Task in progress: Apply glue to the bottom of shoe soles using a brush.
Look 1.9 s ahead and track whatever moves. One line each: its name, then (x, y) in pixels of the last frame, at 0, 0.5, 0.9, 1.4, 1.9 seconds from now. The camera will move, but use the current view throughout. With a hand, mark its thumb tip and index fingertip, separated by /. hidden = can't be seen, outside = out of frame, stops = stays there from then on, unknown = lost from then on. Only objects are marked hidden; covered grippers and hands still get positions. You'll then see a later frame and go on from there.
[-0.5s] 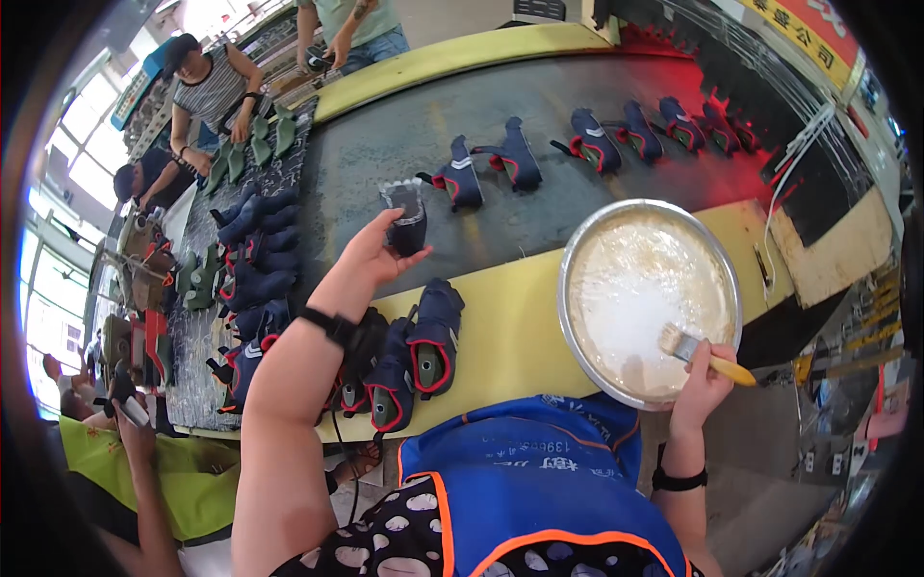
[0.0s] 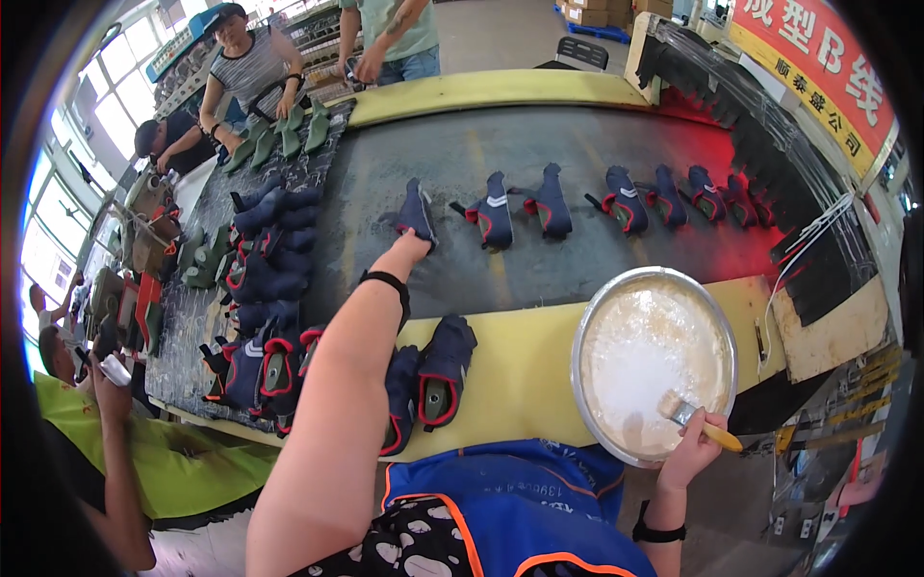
navy shoe with red trim: (414, 215) (469, 219) stops
navy shoe with red trim: (445, 369) (479, 348) (528, 379) (498, 374) (506, 369)
glue brush with yellow handle: (699, 423) (710, 434) (709, 428) (706, 433) (691, 390)
left hand: (477, 246)/(459, 231) (486, 384)/(489, 336) (505, 413)/(547, 372) (499, 412)/(477, 354) (495, 389)/(514, 370)
right hand: (708, 422)/(703, 431) (715, 425)/(709, 433) (716, 421)/(710, 431) (710, 423)/(708, 427) (674, 388)/(684, 387)

